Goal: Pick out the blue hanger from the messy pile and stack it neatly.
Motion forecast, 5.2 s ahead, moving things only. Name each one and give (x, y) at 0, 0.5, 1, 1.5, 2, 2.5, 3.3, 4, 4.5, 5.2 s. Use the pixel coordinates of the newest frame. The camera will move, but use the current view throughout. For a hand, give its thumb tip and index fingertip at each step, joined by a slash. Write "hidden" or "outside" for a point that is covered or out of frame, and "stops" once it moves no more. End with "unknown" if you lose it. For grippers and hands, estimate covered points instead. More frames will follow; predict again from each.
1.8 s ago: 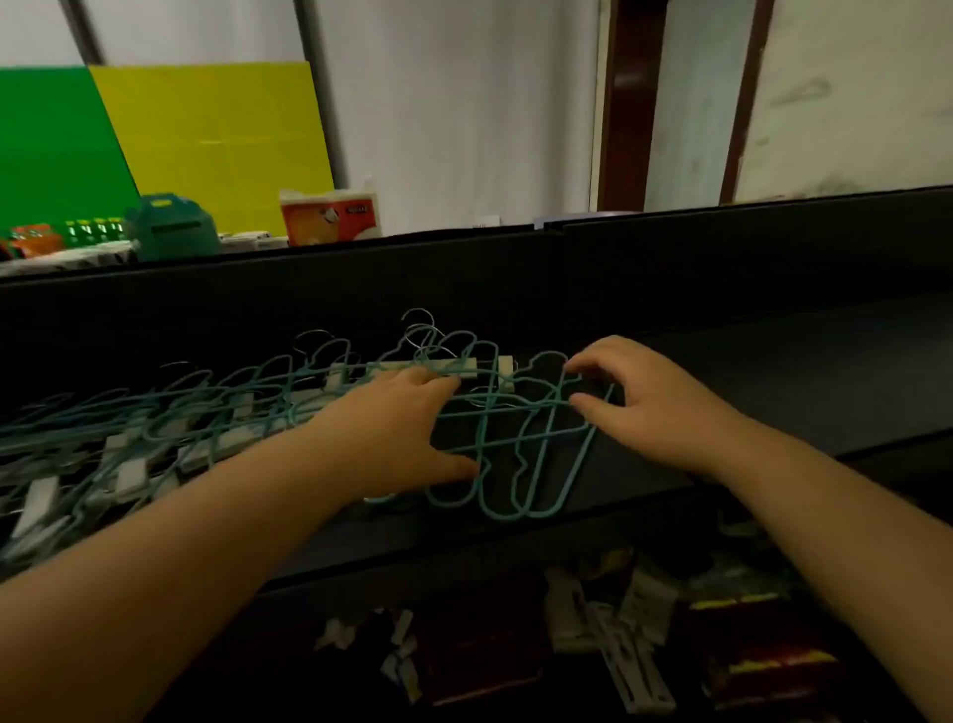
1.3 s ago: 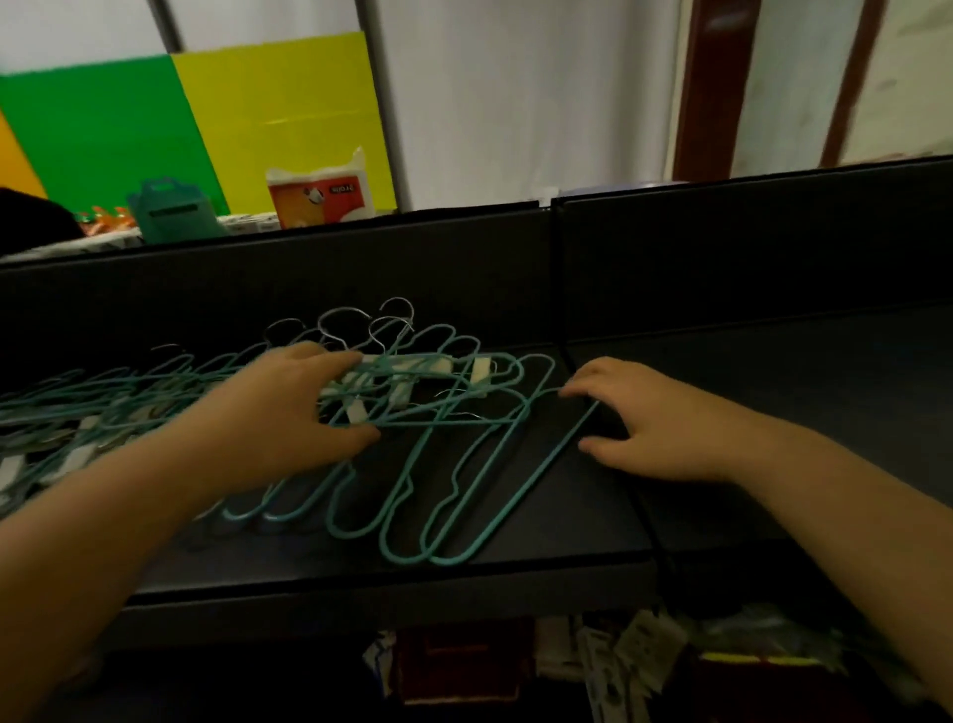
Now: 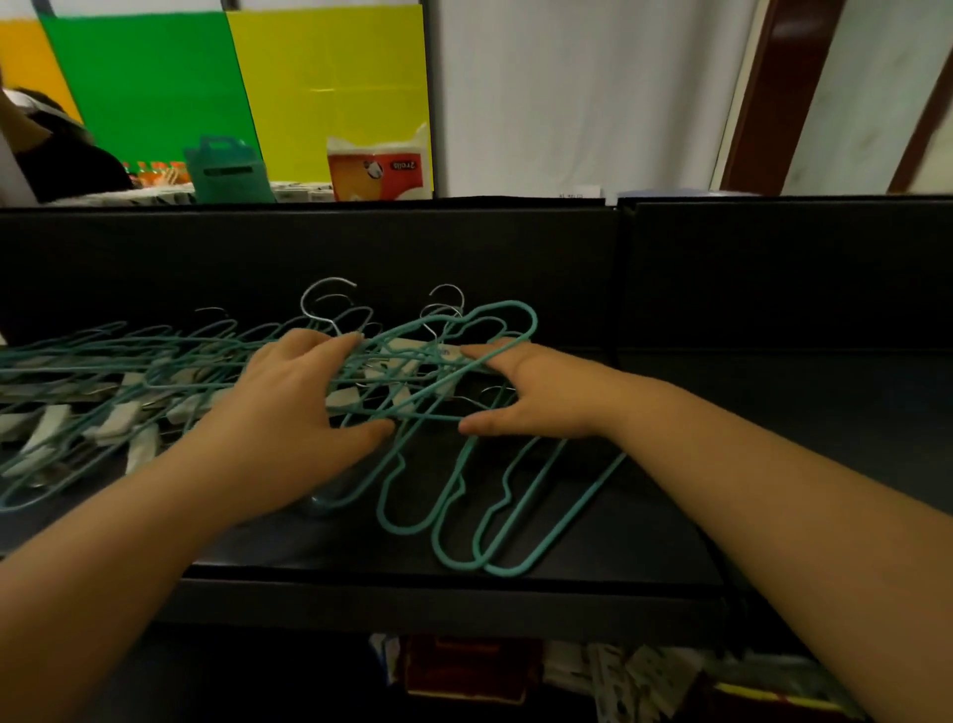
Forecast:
teal hanger with metal hook: (357, 391) (293, 388) (283, 366) (330, 362) (577, 411) (878, 431) outside stops
teal hanger with metal hook: (454, 391) (436, 393) (471, 334) (602, 245) outside outside outside outside outside outside
left hand: (397, 422)/(360, 319) (308, 428)/(274, 314) (303, 414)/(256, 289) (347, 424)/(318, 294) (677, 485)/(627, 343) outside outside outside/(861, 358) outside/(904, 353) outside/(870, 415)
right hand: (465, 424)/(453, 341) (440, 425)/(408, 339) (451, 373)/(449, 293) (541, 285)/(576, 188) outside outside outside outside outside outside

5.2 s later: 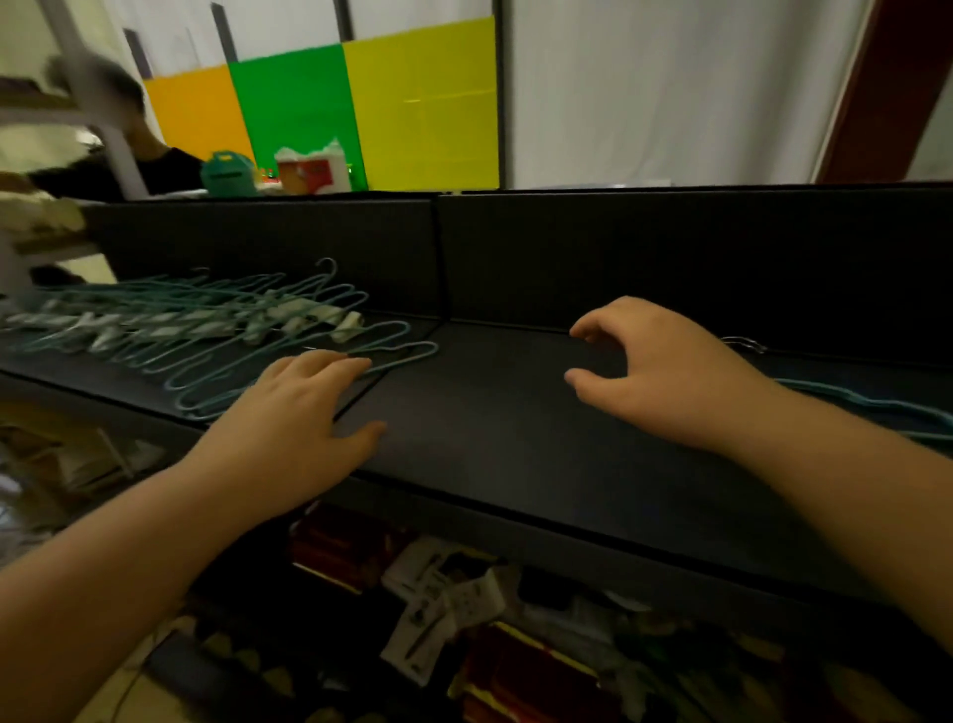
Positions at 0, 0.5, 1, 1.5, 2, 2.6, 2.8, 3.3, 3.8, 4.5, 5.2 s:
teal hanger with metal hook: hidden hidden hidden (206, 304) (191, 290) (192, 307) (202, 313) (201, 319) (192, 320) (242, 325) (421, 350)
teal hanger with metal hook: (298, 362) (298, 362) (298, 362) (298, 362) (298, 362) (298, 362) (298, 362) (298, 362) (323, 372) (433, 363) (753, 415)
left hand: (394, 419)/(379, 341) (135, 401)/(142, 332) (229, 346)/(230, 299) (213, 312)/(241, 292) (190, 308)/(229, 273) (182, 321)/(234, 277) (198, 333)/(242, 285) (199, 335)/(229, 292) (187, 337)/(219, 294) (228, 351)/(270, 291) (437, 389)/(441, 304)
right hand: (560, 371)/(563, 323) (284, 374)/(303, 331) (296, 336)/(306, 307) (259, 327)/(275, 302) (233, 327)/(248, 300) (302, 367)/(306, 337) (297, 402)/(328, 348) (280, 381)/(298, 329) (287, 375)/(314, 332) (361, 388)/(443, 317) (664, 449)/(765, 345)

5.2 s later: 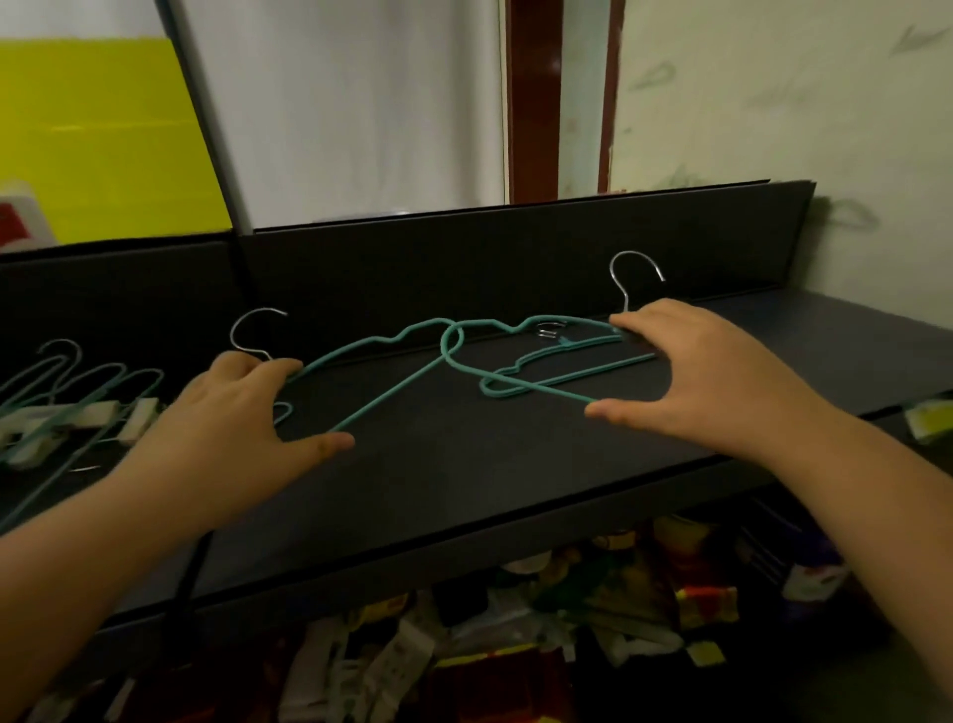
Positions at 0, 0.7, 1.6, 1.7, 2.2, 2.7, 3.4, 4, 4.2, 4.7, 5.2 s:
teal hanger with metal hook: (298, 410) (559, 348) (577, 355) (572, 355) (563, 358) (563, 358) hidden hidden hidden hidden hidden
teal hanger with metal hook: (618, 365) (708, 312) (679, 306) (672, 306) (559, 352) (557, 358) (534, 362) stops
left hand: (356, 440)/(298, 354) (607, 367)/(569, 330) (597, 365)/(588, 327) (595, 369)/(579, 323) (491, 384)/(440, 337) (480, 389)/(437, 344) (463, 418)/(398, 354) outside outside outside outside
right hand: (586, 409)/(603, 314) (709, 332)/(685, 277) (699, 317)/(658, 271) (691, 315)/(651, 270) (568, 363)/(549, 329) (563, 369)/(544, 329) (574, 366)/(550, 326) (245, 492)/(237, 428) (103, 528)/(109, 461) (64, 470)/(72, 425) (37, 492)/(49, 446)

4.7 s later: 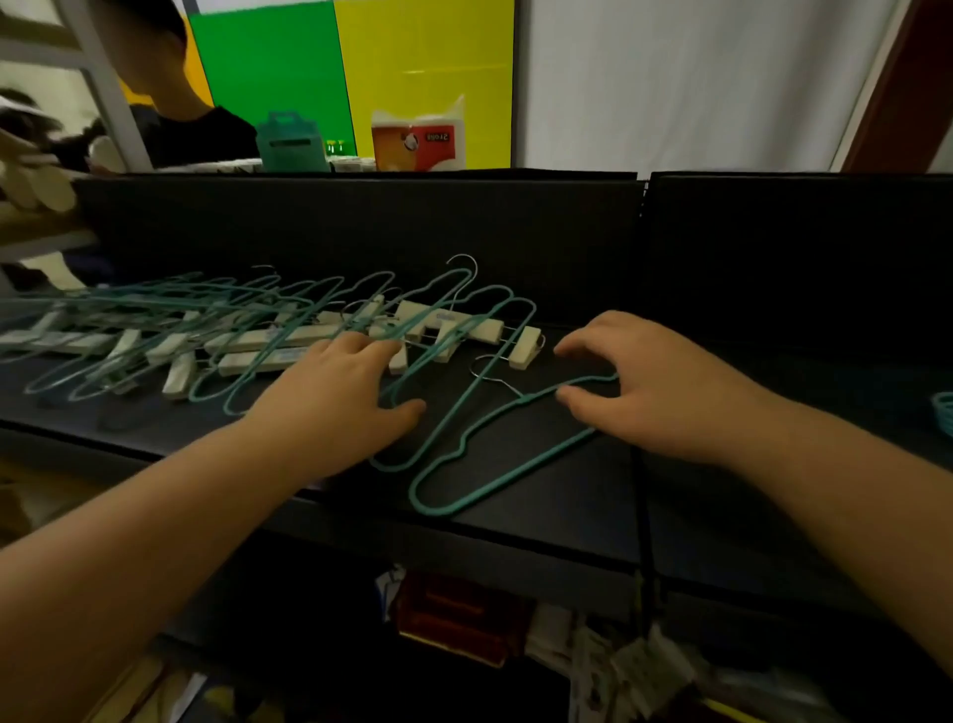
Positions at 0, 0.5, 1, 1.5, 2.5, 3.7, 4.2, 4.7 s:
teal hanger with metal hook: (524, 435) (524, 435) (525, 429) (513, 427) (517, 433) (492, 453) (554, 470) (634, 463)
teal hanger with metal hook: (450, 380) (450, 380) (450, 380) (450, 380) (450, 380) (437, 391) (428, 391) (432, 328)
teal hanger with metal hook: (410, 358) (398, 365) (386, 350) (383, 347) (376, 362) (334, 348) stops
left hand: (431, 399)/(402, 331) (429, 372)/(396, 316) (412, 359)/(401, 303) (413, 359)/(405, 303) (382, 354)/(355, 311) (438, 431)/(402, 406) (411, 434)/(399, 394) (424, 359)/(431, 316)
right hand: (552, 391)/(545, 346) (507, 399)/(498, 356) (537, 462)/(498, 389) (503, 459)/(482, 386) (508, 465)/(479, 385) (472, 489)/(471, 400) (532, 512)/(546, 418) (619, 517)/(613, 405)

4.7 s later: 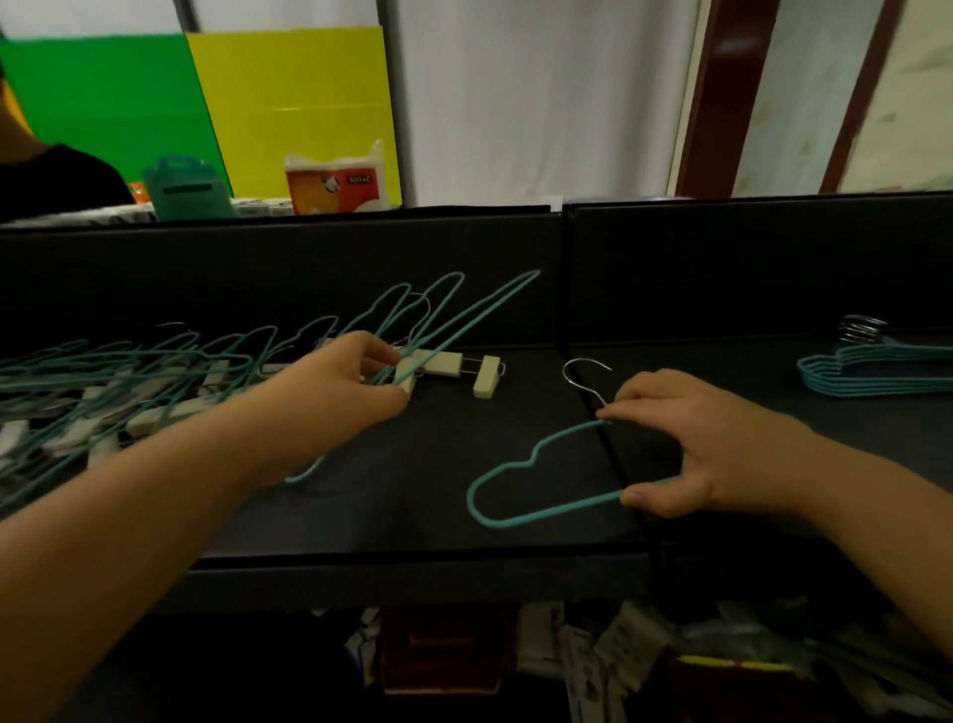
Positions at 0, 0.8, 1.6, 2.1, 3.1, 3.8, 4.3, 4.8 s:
teal hanger with metal hook: (618, 455) (822, 443) outside outside (874, 366) (862, 367) (861, 367) (874, 360)
teal hanger with metal hook: (399, 365) (595, 390) (884, 349) (895, 361) (874, 373) (871, 371) (868, 372) (876, 365)
left hand: (410, 396)/(405, 354) (616, 439)/(598, 370) (909, 377)/(903, 331) (897, 382)/(924, 342) (881, 386)/(825, 340) (889, 391)/(848, 338) (901, 396)/(847, 336) (824, 418)/(750, 356)
right hand: (622, 503)/(584, 410) (900, 487)/(818, 382) outside outside outside/(923, 310) outside outside outside

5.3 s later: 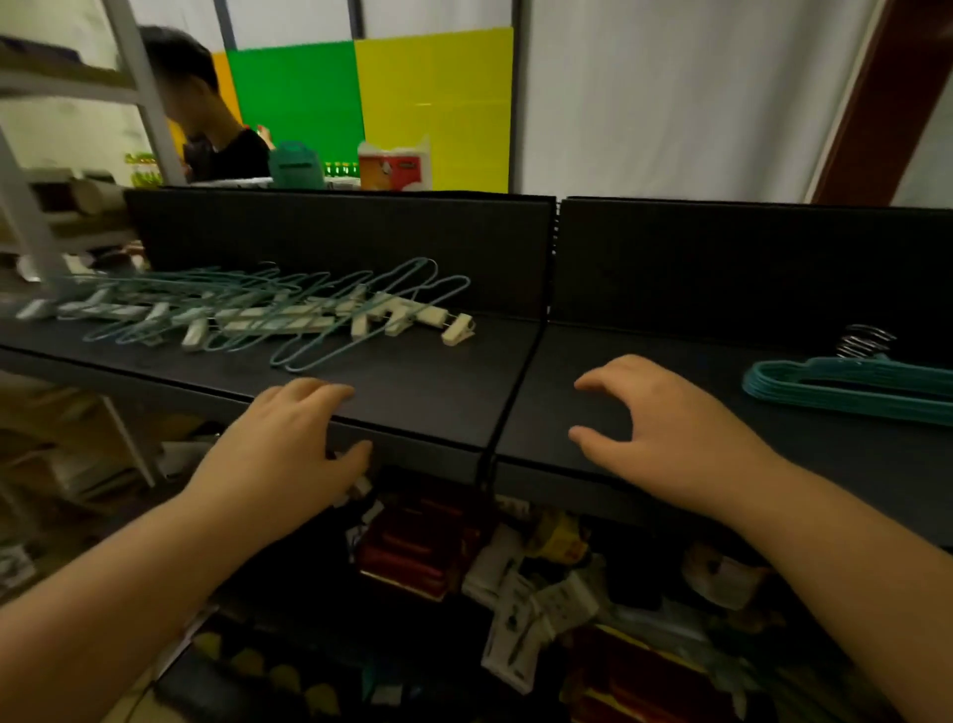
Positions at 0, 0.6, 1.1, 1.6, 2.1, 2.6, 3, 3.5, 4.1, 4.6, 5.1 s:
teal hanger with metal hook: (345, 309) (345, 309) (345, 309) (345, 309) (345, 309) (350, 321) (346, 315) (347, 299) (338, 301) (326, 305) (332, 311)
left hand: (381, 438)/(361, 372) (278, 353)/(268, 313) (265, 303)/(266, 271) (325, 309)/(343, 282) (348, 340)/(352, 311) (353, 334)/(349, 286) (348, 321)/(343, 289) (347, 306)/(348, 279) (323, 321)/(340, 288) (318, 308)/(332, 292) (319, 323)/(335, 299)
right hand: (566, 427)/(565, 373) (407, 340)/(407, 306) (345, 331)/(353, 299) (348, 335)/(356, 302) (370, 333)/(374, 297) (381, 339)/(380, 301) (388, 346)/(388, 308) (379, 348)/(359, 294) (380, 342)/(354, 297) (370, 349)/(354, 301) (362, 358)/(379, 299)

